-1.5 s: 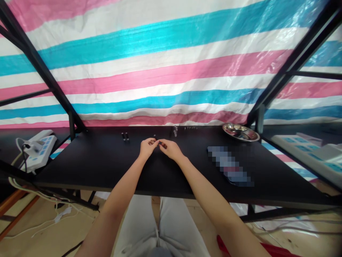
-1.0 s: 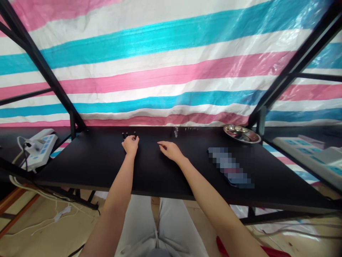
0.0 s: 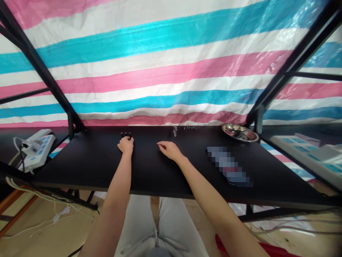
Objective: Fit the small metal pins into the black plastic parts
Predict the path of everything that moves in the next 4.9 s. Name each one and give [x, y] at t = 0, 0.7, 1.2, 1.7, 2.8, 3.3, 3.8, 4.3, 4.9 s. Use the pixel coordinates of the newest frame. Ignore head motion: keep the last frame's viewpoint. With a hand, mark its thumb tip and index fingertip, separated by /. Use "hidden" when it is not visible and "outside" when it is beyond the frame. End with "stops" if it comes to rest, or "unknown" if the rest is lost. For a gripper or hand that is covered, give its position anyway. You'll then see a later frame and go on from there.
black plastic part: hidden hidden hidden hidden [165, 132] [161, 132] [158, 130] [157, 131] [160, 130]
left hand: [132, 138]/[130, 138] [155, 143]/[153, 147] [167, 148]/[163, 139] [168, 140]/[167, 130] [165, 133]/[165, 133] [162, 132]/[162, 131] [158, 131]/[159, 129] [157, 130]/[157, 125] [159, 130]/[161, 125]
right hand: [160, 146]/[156, 145] [172, 141]/[170, 141] [170, 141]/[171, 137] [170, 140]/[173, 136] [171, 139]/[172, 135] [167, 141]/[167, 137] [166, 140]/[165, 137] [164, 140]/[163, 138] [164, 140]/[164, 140]

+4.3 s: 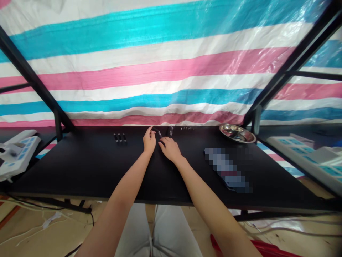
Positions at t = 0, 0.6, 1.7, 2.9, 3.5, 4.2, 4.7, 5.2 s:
black plastic part: [153, 133] [156, 132] [155, 133] [161, 136] [153, 141] [131, 137] [127, 138] [128, 138]
left hand: [152, 132]/[153, 126] [155, 132]/[156, 126] [158, 132]/[158, 135] [166, 135]/[163, 138] [158, 143]/[156, 145] [132, 139]/[131, 138] [130, 140]/[128, 139] [130, 141]/[129, 142]
right hand: [159, 143]/[159, 141] [160, 143]/[160, 143] [166, 135]/[167, 138] [165, 136]/[167, 139] [158, 142]/[159, 142] [155, 144]/[155, 144] [156, 144]/[156, 144] [158, 142]/[158, 143]

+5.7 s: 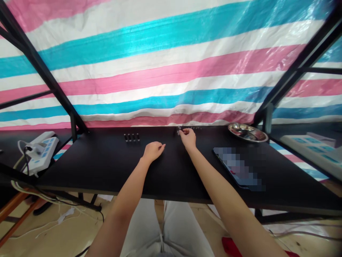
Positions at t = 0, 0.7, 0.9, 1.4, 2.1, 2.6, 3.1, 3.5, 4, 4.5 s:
black plastic part: hidden hidden hidden hidden [169, 130] [160, 145] [160, 144] [161, 143] [161, 145] [165, 146]
small metal pin: [180, 129] [178, 128] [179, 129] hidden hidden hidden [164, 141] [164, 141] [164, 142] hidden
left hand: [164, 145]/[161, 152] [162, 145]/[159, 151] [162, 145]/[160, 152] [163, 145]/[160, 153] [162, 145]/[161, 149] [163, 149]/[164, 142] [160, 144]/[158, 142] [159, 142]/[158, 141] [159, 142]/[159, 143] [162, 145]/[163, 145]
right hand: [180, 131]/[183, 131] [178, 131]/[180, 131] [180, 130]/[180, 131] [175, 130]/[173, 129] [170, 132]/[169, 131] [163, 144]/[165, 144] [169, 141]/[164, 141] [168, 142]/[164, 142] [167, 143]/[164, 143] [171, 143]/[166, 142]

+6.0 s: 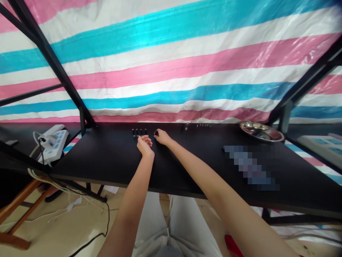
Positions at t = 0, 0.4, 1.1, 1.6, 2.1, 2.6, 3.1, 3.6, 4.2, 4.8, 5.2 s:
black plastic part: hidden hidden hidden hidden [175, 130] [171, 139] [168, 140] [165, 135] [167, 136] [171, 137] [173, 138]
small metal pin: [186, 128] [186, 128] [186, 128] [186, 126] [181, 131] [175, 137] [172, 140] [171, 138] [172, 137] [174, 137] hidden
left hand: [139, 136]/[147, 137] [138, 136]/[145, 137] [143, 136]/[148, 137] [144, 136]/[148, 137] [154, 132]/[157, 134] [172, 143]/[174, 136] [170, 141]/[171, 139] [165, 136]/[164, 135] [167, 136]/[165, 136] [170, 139]/[168, 138] [172, 140]/[169, 139]
right hand: [155, 136]/[154, 135] [150, 136]/[150, 135] [188, 132]/[190, 130] [181, 129]/[185, 127] [174, 132]/[175, 131] [176, 139]/[175, 141] [172, 142]/[174, 144] [175, 141]/[174, 141] [174, 140]/[173, 142] [176, 139]/[174, 137] [174, 141]/[172, 136]

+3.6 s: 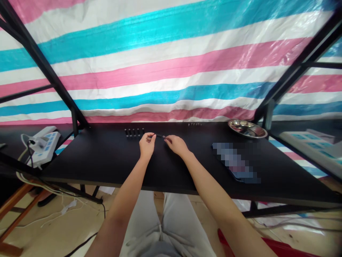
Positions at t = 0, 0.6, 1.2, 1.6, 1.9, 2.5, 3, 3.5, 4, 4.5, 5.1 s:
black plastic part: [156, 135] [158, 136] [161, 136] [163, 138] [161, 137] [150, 132] stops
left hand: [155, 135]/[154, 135] [157, 136]/[155, 136] [160, 138]/[158, 138] [162, 140]/[160, 139] [160, 139]/[158, 139] [136, 137]/[140, 136] [137, 136]/[141, 136] [156, 140]/[157, 138] [161, 147]/[161, 140] unknown
right hand: [166, 140]/[165, 141] [165, 140]/[164, 141] [167, 139]/[164, 136] [164, 140]/[163, 135] [163, 141]/[163, 137] [149, 135]/[150, 135] [147, 135]/[148, 135] [157, 139]/[156, 137] [165, 147]/[162, 141] [165, 147]/[162, 141] [187, 140]/[193, 133]

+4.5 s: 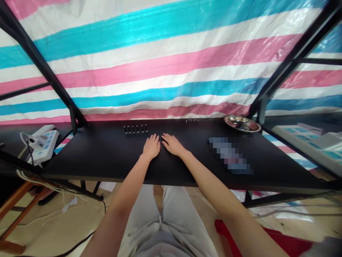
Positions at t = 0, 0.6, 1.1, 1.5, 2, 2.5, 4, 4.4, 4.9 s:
black plastic part: [146, 128] [146, 128] [146, 128] [146, 128] [146, 129] [157, 131] [160, 133] [156, 133] [154, 132]
right hand: [163, 142]/[161, 137] [184, 135]/[190, 128] [184, 134]/[185, 129] [150, 134]/[150, 132] [146, 131]/[146, 130] [161, 131]/[157, 130] [165, 130]/[162, 130] stops

